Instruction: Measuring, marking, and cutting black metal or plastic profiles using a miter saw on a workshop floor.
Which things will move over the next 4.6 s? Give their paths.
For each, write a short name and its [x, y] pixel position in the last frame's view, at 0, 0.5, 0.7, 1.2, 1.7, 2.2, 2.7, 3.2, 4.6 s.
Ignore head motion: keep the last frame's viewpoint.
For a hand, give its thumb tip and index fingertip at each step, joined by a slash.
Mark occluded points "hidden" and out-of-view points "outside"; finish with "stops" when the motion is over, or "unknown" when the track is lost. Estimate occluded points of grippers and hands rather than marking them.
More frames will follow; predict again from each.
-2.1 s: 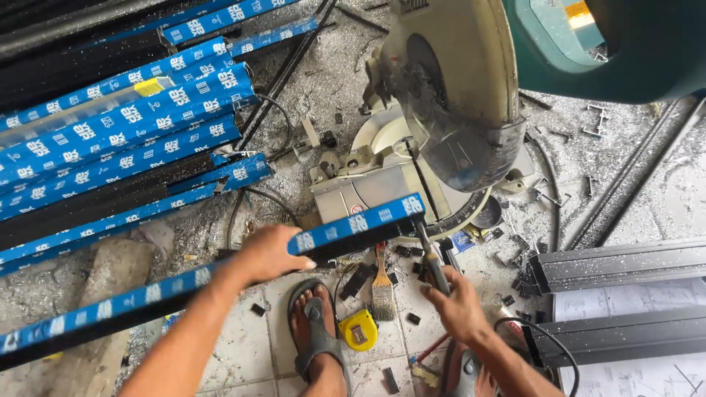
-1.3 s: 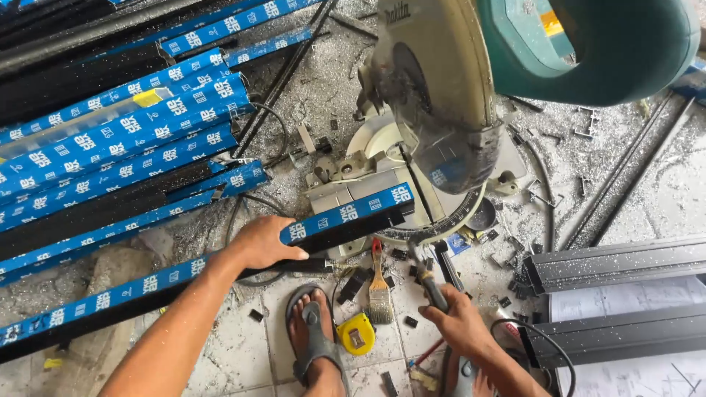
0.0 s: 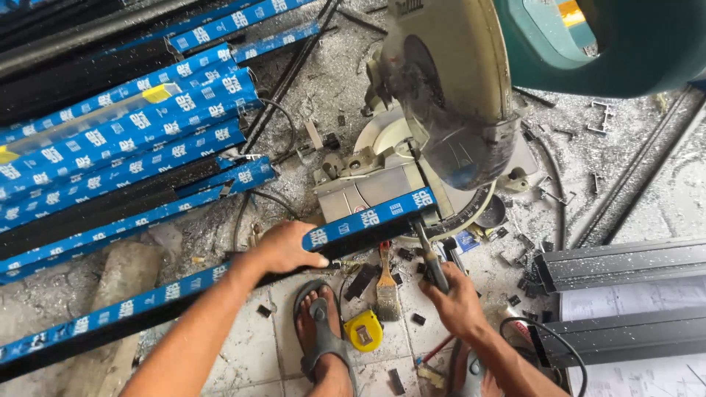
long black profile with blue film: [210, 285] [217, 290] [202, 294] [194, 290] [184, 288] [180, 284] [175, 284] [188, 280] [195, 280]
yellow and black pliers: [431, 260] [433, 264] [426, 274] [427, 292] [408, 311] stops
short black profile offcut with blue film: [361, 281] [361, 281] [361, 281] [361, 281] [361, 281] [356, 285] [384, 258] [366, 227] [366, 225]
red pencil: [437, 348] [437, 348] [437, 348] [437, 348] [437, 348] [437, 348] [437, 348] [437, 348] [424, 356]
left hand: [325, 265]/[310, 256] [330, 265]/[318, 229] [315, 266]/[309, 229] [313, 264]/[310, 262] [298, 251]/[289, 243] [282, 245]/[273, 245] [367, 280]/[381, 232] [379, 244]/[363, 208] [373, 243]/[361, 202]
right hand: [426, 283]/[435, 293] [422, 280]/[423, 286] [423, 294]/[441, 304] [426, 313]/[443, 327] [418, 333]/[439, 324] [360, 303]/[364, 270] [383, 243]/[369, 236] [399, 225]/[400, 238] [426, 357]/[429, 361]

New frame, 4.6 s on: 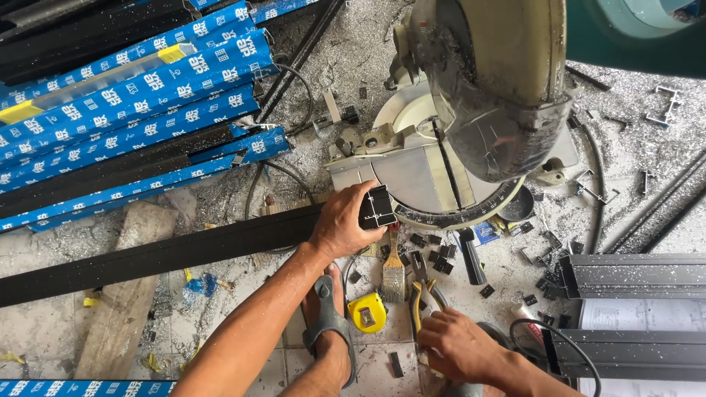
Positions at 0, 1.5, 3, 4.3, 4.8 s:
short black profile offcut with blue film: [377, 207] [376, 208] [379, 201] [387, 306] [412, 305]
red pencil: [425, 348] [408, 252] [367, 209] [444, 263] [435, 304]
left hand: [383, 227]/[374, 183] [381, 230]/[370, 183] [373, 213]/[375, 177] [382, 323]/[391, 282] [294, 245]/[280, 202]
right hand: [428, 349]/[430, 352] [410, 256]/[407, 259] [363, 237]/[364, 232] [458, 298]/[439, 276] [486, 303]/[475, 273]

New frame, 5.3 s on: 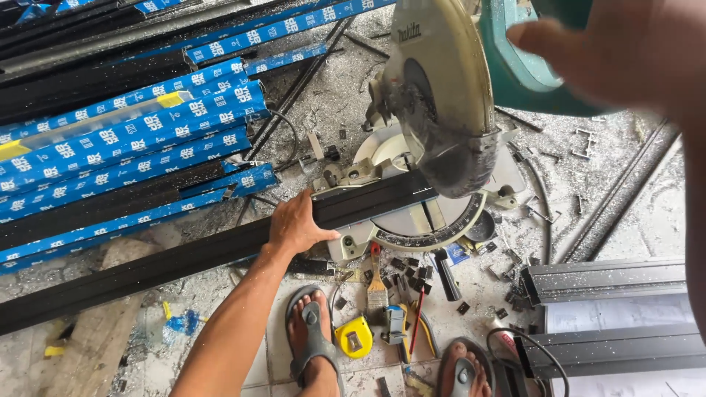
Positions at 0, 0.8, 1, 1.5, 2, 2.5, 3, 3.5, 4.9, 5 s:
long black profile with blue film: [215, 251] [206, 248] [203, 249] [202, 249] [202, 248] [203, 249] [204, 248] [204, 248] [198, 251] [197, 251]
Makita miter saw with teal handle: [447, 94] [445, 142] [443, 148] stops
left hand: [341, 236]/[309, 190] [340, 234]/[308, 197] [340, 235]/[308, 200] [341, 234]/[309, 202] [340, 234]/[309, 201] [340, 233]/[309, 200] [339, 234]/[308, 199] [337, 235]/[306, 201] [324, 238]/[295, 208] [325, 238]/[295, 207]
right hand: [515, 26]/[554, 23] [529, 182]/[571, 96] [523, 198]/[572, 122] [521, 203]/[570, 135] [522, 205]/[570, 138] stops

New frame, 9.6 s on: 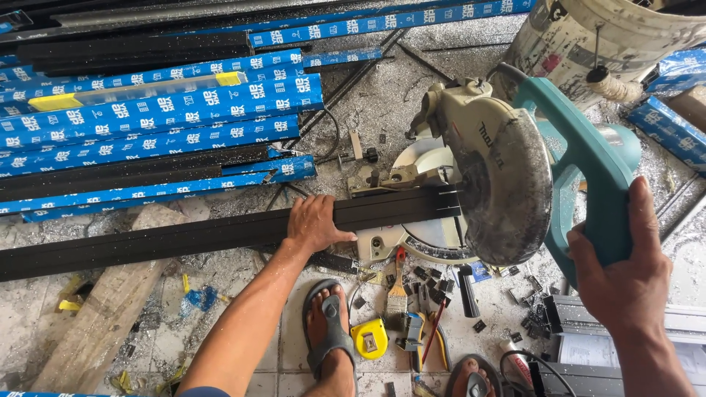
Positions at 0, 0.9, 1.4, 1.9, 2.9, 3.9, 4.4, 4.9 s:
left hand: [356, 238]/[331, 201] [357, 238]/[331, 200] [355, 238]/[329, 203] [356, 238]/[330, 203] [359, 238]/[333, 203] [365, 237]/[338, 202] [367, 238]/[341, 196] [369, 238]/[342, 193]

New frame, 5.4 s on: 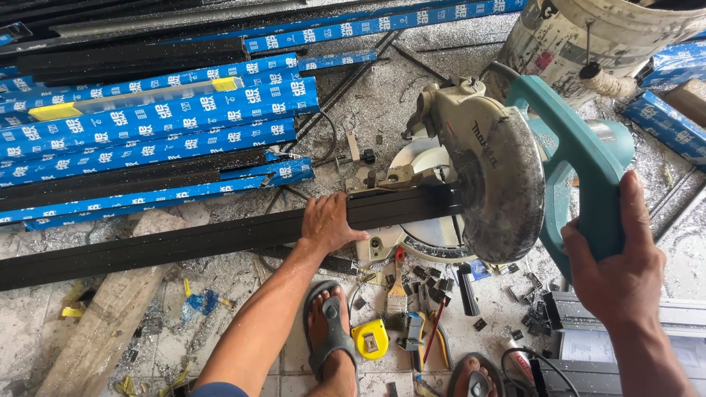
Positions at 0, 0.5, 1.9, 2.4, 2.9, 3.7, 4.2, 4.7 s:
left hand: [370, 238]/[342, 196] [371, 237]/[343, 198] [343, 241]/[326, 200] [344, 242]/[327, 200] [344, 242]/[328, 200] [347, 242]/[330, 199] [351, 242]/[334, 199] [353, 242]/[337, 200]

